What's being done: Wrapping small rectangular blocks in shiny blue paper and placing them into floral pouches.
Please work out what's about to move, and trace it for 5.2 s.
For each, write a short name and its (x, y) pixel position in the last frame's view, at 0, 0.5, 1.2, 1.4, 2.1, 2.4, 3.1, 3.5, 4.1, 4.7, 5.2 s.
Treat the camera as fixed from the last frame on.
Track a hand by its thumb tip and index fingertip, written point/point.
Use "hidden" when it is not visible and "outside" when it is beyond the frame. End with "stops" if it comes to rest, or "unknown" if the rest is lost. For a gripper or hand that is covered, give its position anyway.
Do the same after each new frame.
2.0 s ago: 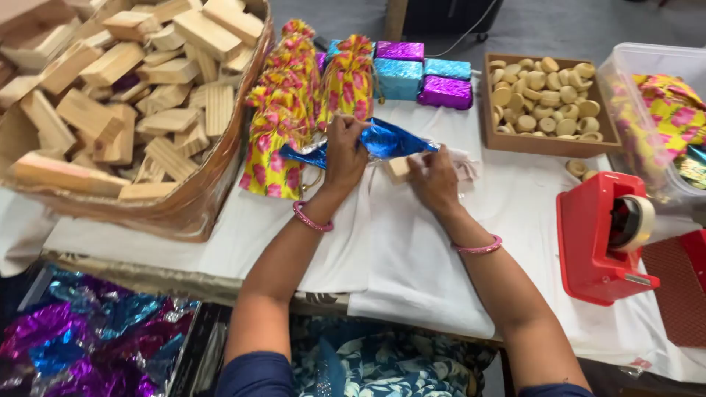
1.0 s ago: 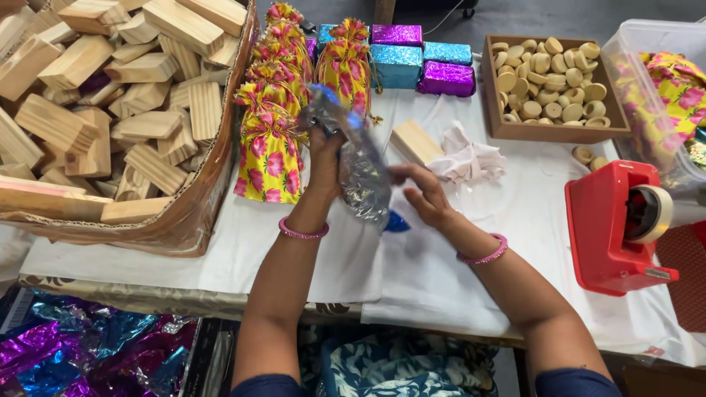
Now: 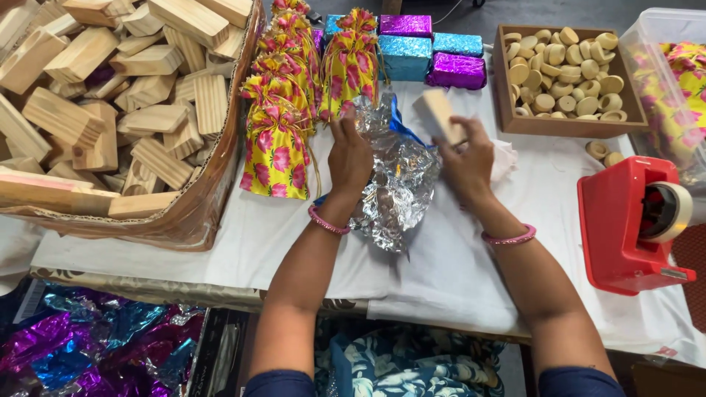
shiny blue foil wrapping sheet: (392, 176) (379, 188) (383, 163) (388, 166) (408, 169) (405, 160) (409, 153) (409, 158) (411, 158) (412, 151) (407, 165)
rectangular wooden block: (440, 117) (386, 158) (402, 168) (406, 169) (405, 173) (407, 168) hidden hidden hidden hidden hidden
left hand: (361, 137)/(350, 107) (363, 150)/(350, 100) (405, 193)/(403, 153) (395, 189)/(399, 151) (400, 188)/(406, 150) (402, 182)/(406, 152) (380, 155)/(380, 139) (379, 155)/(379, 143) (392, 162)/(379, 162) (393, 157)/(384, 154) (366, 150)/(367, 145)
right hand: (433, 146)/(447, 126) (399, 174)/(397, 155) (409, 181)/(423, 132) (415, 178)/(418, 145) (433, 160)/(442, 154) (401, 221)/(418, 199) (426, 159)/(428, 144) (430, 162)/(433, 147) (433, 152)/(440, 145) (442, 159)/(439, 147) (403, 199)/(415, 163)

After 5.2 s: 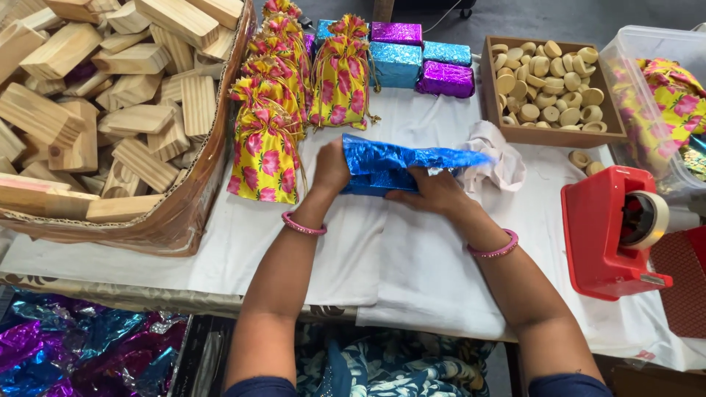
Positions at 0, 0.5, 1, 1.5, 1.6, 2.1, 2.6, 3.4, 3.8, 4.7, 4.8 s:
shiny blue foil wrapping sheet: (395, 165) (405, 163) (407, 167) (407, 167) (406, 166) (401, 162) (396, 172) (410, 174) (407, 172) (405, 179) (404, 180)
left hand: (355, 149)/(356, 145) (401, 183)/(404, 160) (405, 201)/(405, 167) (404, 202)/(408, 168) (403, 203)/(406, 170) (400, 200)/(394, 166) (384, 165)/(389, 154) (412, 209)/(406, 184) (403, 207)/(405, 179) (397, 186)/(383, 167) (399, 182)/(381, 169)
right hand: (391, 198)/(403, 163) (390, 200)/(398, 157) (418, 172)/(405, 159) (429, 142)/(435, 122) (439, 139)/(447, 127) (389, 193)/(393, 175) (406, 209)/(402, 172) (414, 207)/(412, 179) (419, 188)/(414, 165) (419, 189)/(417, 174) (419, 183)/(417, 175)

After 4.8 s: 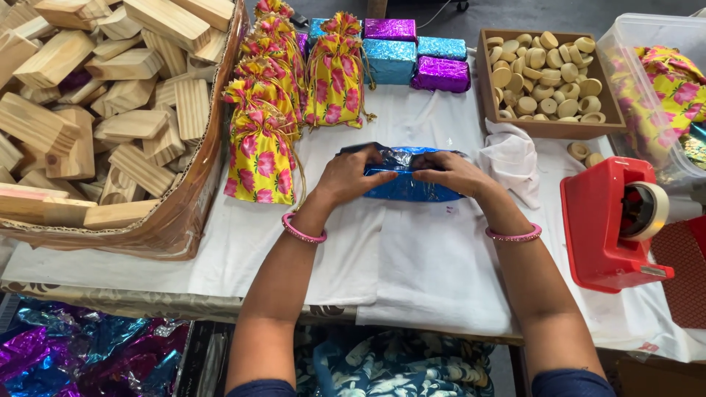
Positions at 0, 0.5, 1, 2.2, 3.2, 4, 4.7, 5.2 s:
shiny blue foil wrapping sheet: (402, 174) (399, 178) (402, 188) (399, 160) (396, 153) (414, 151) (414, 149) (408, 149)
left hand: (396, 176)/(378, 164) (393, 173)/(379, 163) (388, 177)/(384, 165) (387, 180)/(377, 170) (383, 173)/(387, 165) (400, 173)/(400, 163) stops
right hand: (416, 177)/(414, 169) (410, 171)/(411, 158) (420, 181)/(417, 166) (407, 175)/(418, 161) (405, 166)/(407, 162) (683, 249)/(668, 257) (680, 282)/(668, 276) (647, 291)/(640, 288)

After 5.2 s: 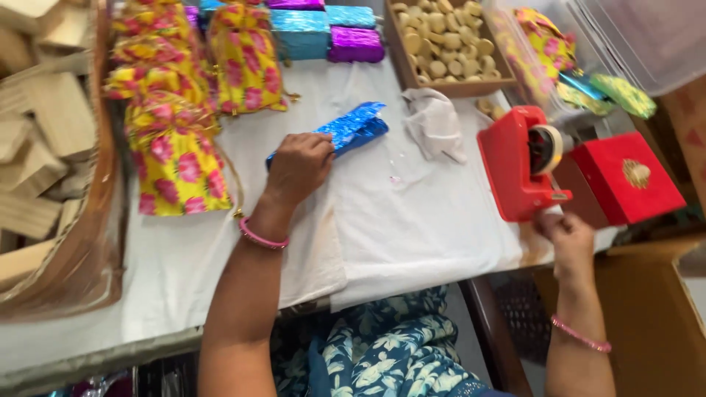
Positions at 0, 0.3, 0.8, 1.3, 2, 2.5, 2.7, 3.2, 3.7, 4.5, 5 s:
shiny blue foil wrapping sheet: (340, 132) (337, 132) (337, 132) (334, 133) (317, 121) (317, 129) (334, 138) (338, 144) (334, 143) (337, 144) (332, 149)
left hand: (331, 157)/(330, 149) (331, 154)/(329, 151) (328, 159)/(326, 147) (328, 160)/(328, 148) (313, 143)/(298, 135) (320, 141)/(277, 88) (325, 153)/(305, 96) (346, 152)/(317, 103) (330, 136)/(320, 123) (331, 133)/(322, 124) (326, 140)/(319, 116)
right hand: (543, 215)/(538, 215) (474, 235)/(468, 233) (335, 141)/(342, 108) (339, 153)/(347, 113) (328, 152)/(326, 101) (334, 146)/(342, 96) (356, 151)/(344, 125) (346, 141)/(361, 119) (339, 137)/(354, 71) (336, 125)/(332, 118) (330, 136)/(333, 129)

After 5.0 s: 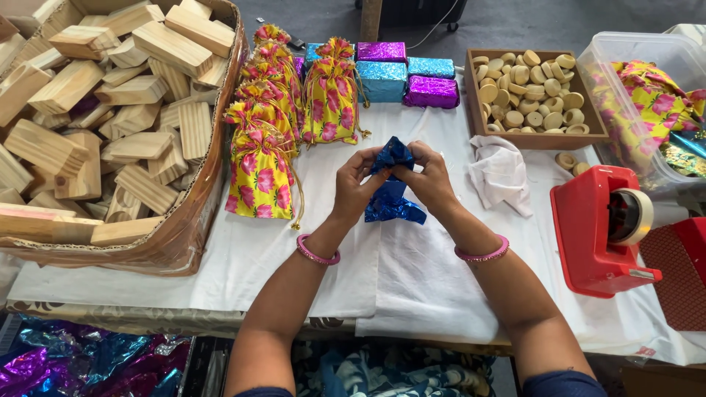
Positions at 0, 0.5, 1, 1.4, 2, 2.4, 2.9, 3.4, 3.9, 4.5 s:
left hand: (387, 171)/(385, 150) (381, 165)/(378, 151) (382, 166)/(368, 159) (384, 166)/(372, 164) (380, 172)/(379, 162) (389, 177)/(382, 157) (391, 179)/(386, 163) (387, 179)/(380, 150) (379, 179)/(384, 159) (380, 175)/(390, 155)
right hand: (393, 169)/(396, 162) (397, 167)/(396, 158) (400, 161)/(397, 157) (395, 164)/(398, 160) (393, 172)/(398, 156) (404, 159)/(398, 143) (404, 162)/(402, 147) (399, 182)/(391, 164) (397, 179)/(387, 170) (393, 179)/(388, 172)

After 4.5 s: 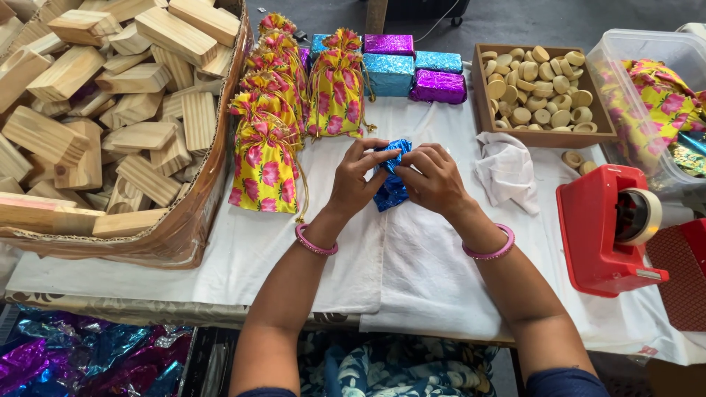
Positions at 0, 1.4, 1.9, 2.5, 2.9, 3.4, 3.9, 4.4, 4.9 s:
shiny blue foil wrapping sheet: (392, 175) (399, 178) (395, 177) (391, 174) (395, 174) (396, 173) (400, 173) (400, 167) (415, 168)
left hand: (386, 170)/(398, 151) (392, 177)/(398, 148) (385, 175)/(398, 146) (384, 171)/(399, 153) (386, 171)/(399, 151) (391, 179)/(405, 158) (405, 168)/(397, 142) (404, 160)/(389, 134) (421, 167)/(408, 146)
right hand: (400, 175)/(396, 168) (414, 156)/(409, 147) (411, 167)/(403, 161) (400, 180)/(391, 177) (405, 174)/(396, 173) (405, 176)/(402, 174) (424, 176)/(426, 171) (600, 272)/(622, 273) outside/(693, 269)

